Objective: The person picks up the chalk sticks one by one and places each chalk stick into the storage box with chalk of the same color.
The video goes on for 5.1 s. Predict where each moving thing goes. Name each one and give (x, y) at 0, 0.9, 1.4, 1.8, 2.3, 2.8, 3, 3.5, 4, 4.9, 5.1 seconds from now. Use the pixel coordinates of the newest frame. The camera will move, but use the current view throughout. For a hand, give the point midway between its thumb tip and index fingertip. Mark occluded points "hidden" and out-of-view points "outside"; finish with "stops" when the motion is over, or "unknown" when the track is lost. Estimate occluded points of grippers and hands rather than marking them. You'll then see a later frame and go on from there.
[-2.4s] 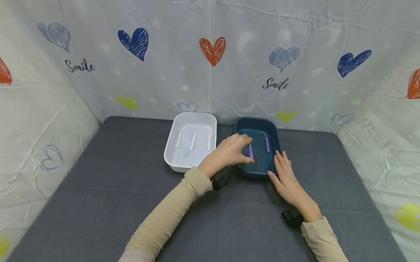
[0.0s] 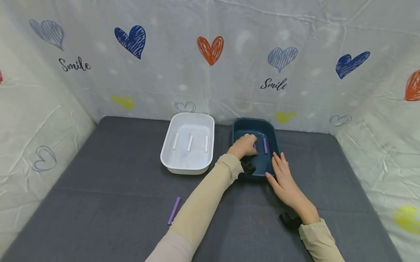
left hand: (244, 147) (240, 147) (244, 142) (241, 135) (235, 141) (222, 155) (217, 160) (195, 175) (172, 198) (166, 206) (167, 206)

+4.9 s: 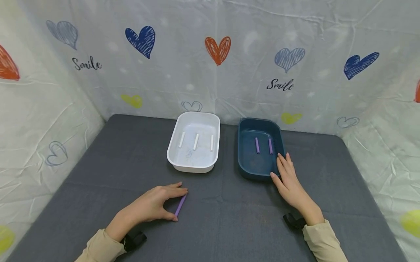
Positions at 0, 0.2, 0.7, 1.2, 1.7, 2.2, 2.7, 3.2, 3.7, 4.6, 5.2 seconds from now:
purple chalk stick: (180, 206) (181, 205) (182, 202) (186, 199) (195, 195) (201, 192) (211, 187) (223, 183) (235, 174) (248, 156) (254, 146)
left hand: (172, 203) (173, 203) (175, 201) (178, 198) (186, 194) (192, 191) (200, 187) (212, 183) (223, 174) (236, 157) (243, 146)

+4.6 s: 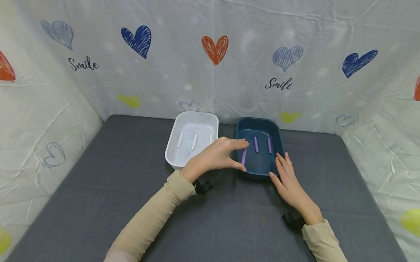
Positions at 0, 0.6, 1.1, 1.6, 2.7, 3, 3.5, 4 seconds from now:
purple chalk stick: (244, 156) (251, 146) (253, 148) (248, 147) hidden hidden hidden hidden
left hand: (234, 157) (241, 146) (243, 148) (237, 151) (233, 144) (236, 138) stops

